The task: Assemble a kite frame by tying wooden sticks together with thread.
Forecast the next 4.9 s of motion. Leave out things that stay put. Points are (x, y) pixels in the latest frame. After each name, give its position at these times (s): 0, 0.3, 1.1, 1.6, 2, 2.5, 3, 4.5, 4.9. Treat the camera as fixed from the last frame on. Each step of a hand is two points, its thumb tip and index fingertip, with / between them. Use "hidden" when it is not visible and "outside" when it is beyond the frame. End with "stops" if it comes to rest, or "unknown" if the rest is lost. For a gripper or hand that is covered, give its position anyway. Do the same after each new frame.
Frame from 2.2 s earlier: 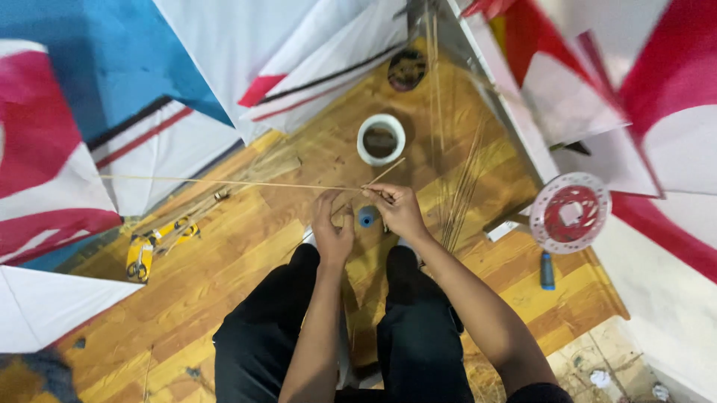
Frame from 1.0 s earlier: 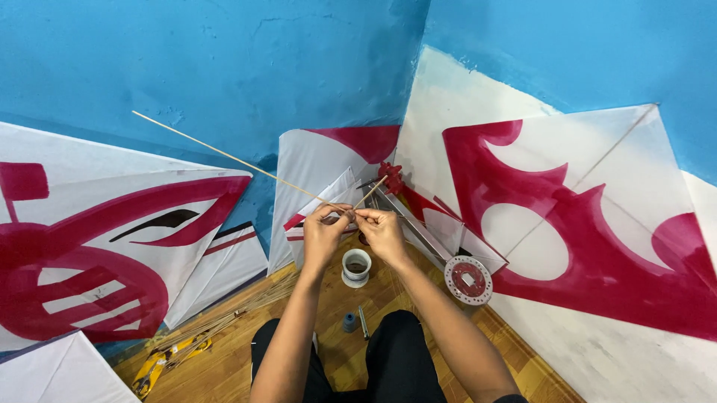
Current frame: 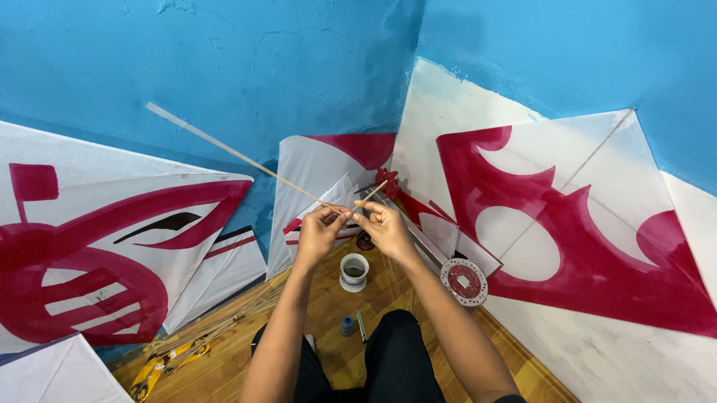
crossed thin wooden sticks (kite frame): (348, 214) (350, 218) (353, 220) (350, 217) (349, 213) (349, 215) (348, 218) (297, 201) (325, 217)
left hand: (349, 214)/(349, 210) (356, 218)/(356, 214) (355, 222)/(358, 218) (351, 217)/(353, 217) (351, 212)/(353, 215) (353, 216)/(354, 218) (352, 216)/(354, 219) (297, 202)/(296, 201) (325, 223)/(324, 220)
right hand: (355, 219)/(353, 209) (354, 214)/(354, 210) (355, 215)/(353, 215) (358, 221)/(358, 214) (359, 224)/(354, 216) (361, 228)/(353, 224) (358, 230)/(350, 222) (384, 232)/(358, 223) (372, 229)/(362, 207)

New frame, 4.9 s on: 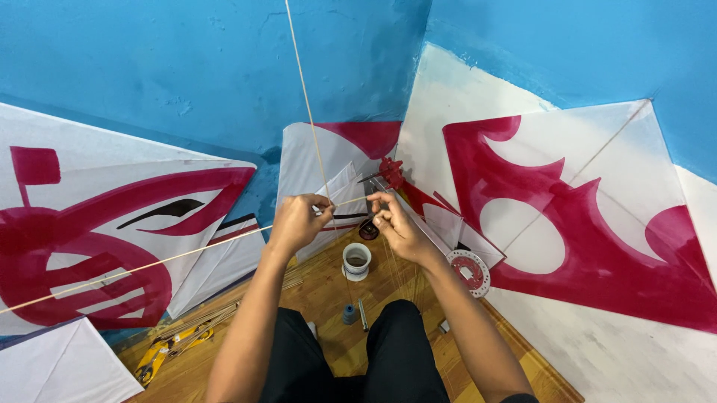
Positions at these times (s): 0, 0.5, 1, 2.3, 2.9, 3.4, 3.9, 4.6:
crossed thin wooden sticks (kite frame): (332, 206) (351, 219) (351, 220) (355, 223) stops
left hand: (331, 212)/(330, 210) (355, 225)/(355, 220) (353, 227)/(354, 225) (356, 227)/(358, 226) stops
right hand: (378, 219)/(369, 196) (358, 225)/(354, 209) (364, 231)/(352, 220) (364, 224)/(363, 222) (365, 228)/(364, 225) (361, 229)/(358, 227) stops

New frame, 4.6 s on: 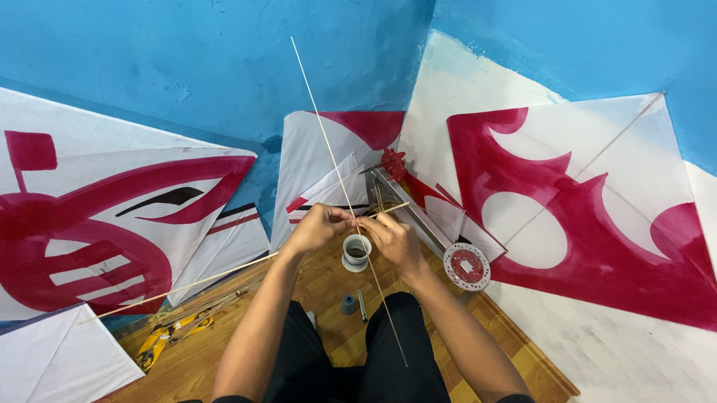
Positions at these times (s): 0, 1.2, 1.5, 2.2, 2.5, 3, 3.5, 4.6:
crossed thin wooden sticks (kite frame): (355, 221) (356, 220) (349, 193) (345, 210) (355, 225) (354, 217) (324, 195) (351, 187)
left hand: (356, 225)/(361, 223) (355, 224)/(360, 216) (348, 196)/(352, 191) (346, 217)/(347, 212) (354, 232)/(359, 225) (356, 220)/(355, 216) (326, 198)/(324, 194) (350, 188)/(350, 182)
right hand: (363, 225)/(358, 223) (372, 205)/(369, 200) (351, 229)/(351, 226) (389, 219)/(383, 216) (390, 186)/(384, 185) (357, 230)/(357, 223) (393, 245)/(386, 241) (355, 223)/(342, 223)

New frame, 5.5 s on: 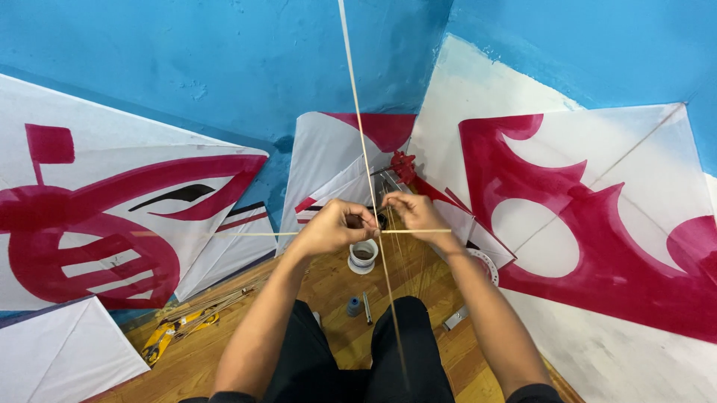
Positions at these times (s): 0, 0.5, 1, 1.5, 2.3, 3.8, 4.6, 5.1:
crossed thin wooden sticks (kite frame): (378, 232) (370, 198) (353, 216) (370, 240) (337, 192) (357, 234) (367, 213) (345, 215)
left hand: (376, 235)/(381, 228) (370, 202)/(367, 197) (352, 221)/(353, 217) (367, 245)/(371, 240) (336, 197)/(339, 191) (354, 236)/(359, 233) (367, 217)/(365, 212) (343, 220)/(345, 218)
right hand: (391, 203)/(380, 203) (365, 244)/(355, 246) (399, 227)/(389, 225) (396, 210)/(384, 207) (393, 270)/(385, 269) (410, 206)/(399, 202) (359, 258)/(349, 269) (395, 242)/(383, 238)

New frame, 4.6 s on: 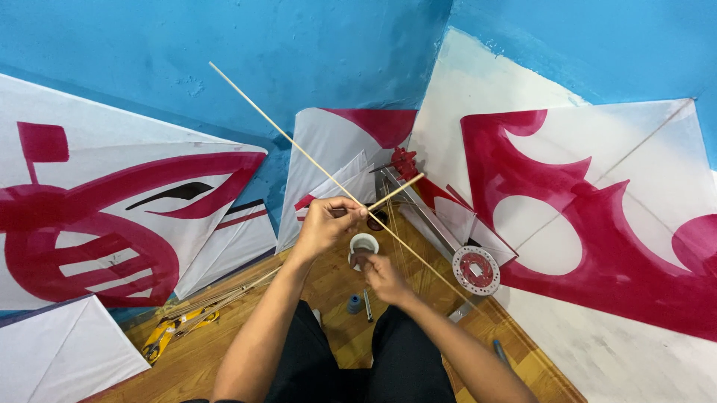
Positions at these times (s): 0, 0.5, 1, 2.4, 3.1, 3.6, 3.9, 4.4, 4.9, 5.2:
crossed thin wooden sticks (kite frame): (367, 210) (345, 213) (365, 238) (351, 236) (361, 214) (364, 206) (360, 200) (364, 201) stops
left hand: (367, 215)/(366, 210) (343, 218)/(345, 215) (365, 244)/(367, 241) (348, 239)/(351, 237) (364, 213)/(365, 207) (367, 206)/(366, 202) (360, 200)/(361, 198) (364, 200)/(365, 198) stops
right hand: (359, 256)/(349, 267) (396, 240)/(384, 236) (388, 216)/(374, 215) (392, 209)/(380, 211) (362, 251)/(350, 257) (365, 237)/(371, 214) (368, 238)/(357, 234) (388, 219)/(387, 208) (379, 211)/(375, 210) (379, 211)/(374, 212)

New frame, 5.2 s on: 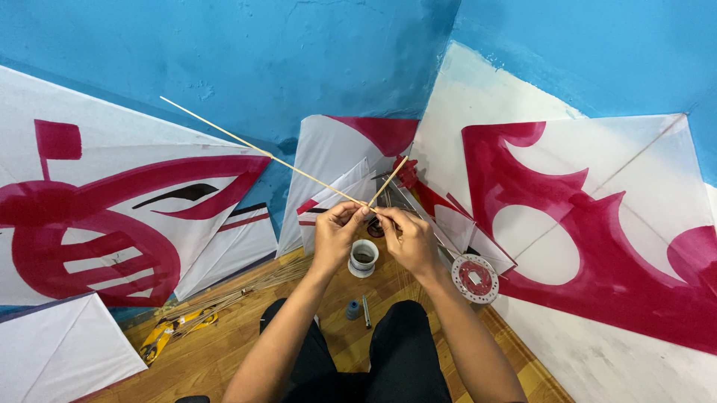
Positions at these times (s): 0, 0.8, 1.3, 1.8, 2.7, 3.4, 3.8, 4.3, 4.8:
left hand: (368, 208)/(368, 204) (368, 206)/(367, 204) (366, 202)/(365, 199) (363, 206)/(364, 206) (361, 218)/(363, 216) (376, 204)/(357, 190) (376, 204)/(371, 194) stops
right hand: (379, 215)/(374, 215) (381, 220)/(379, 211) (364, 227)/(357, 207) (372, 220)/(371, 208) (370, 215)/(370, 221) (390, 213)/(383, 206) stops

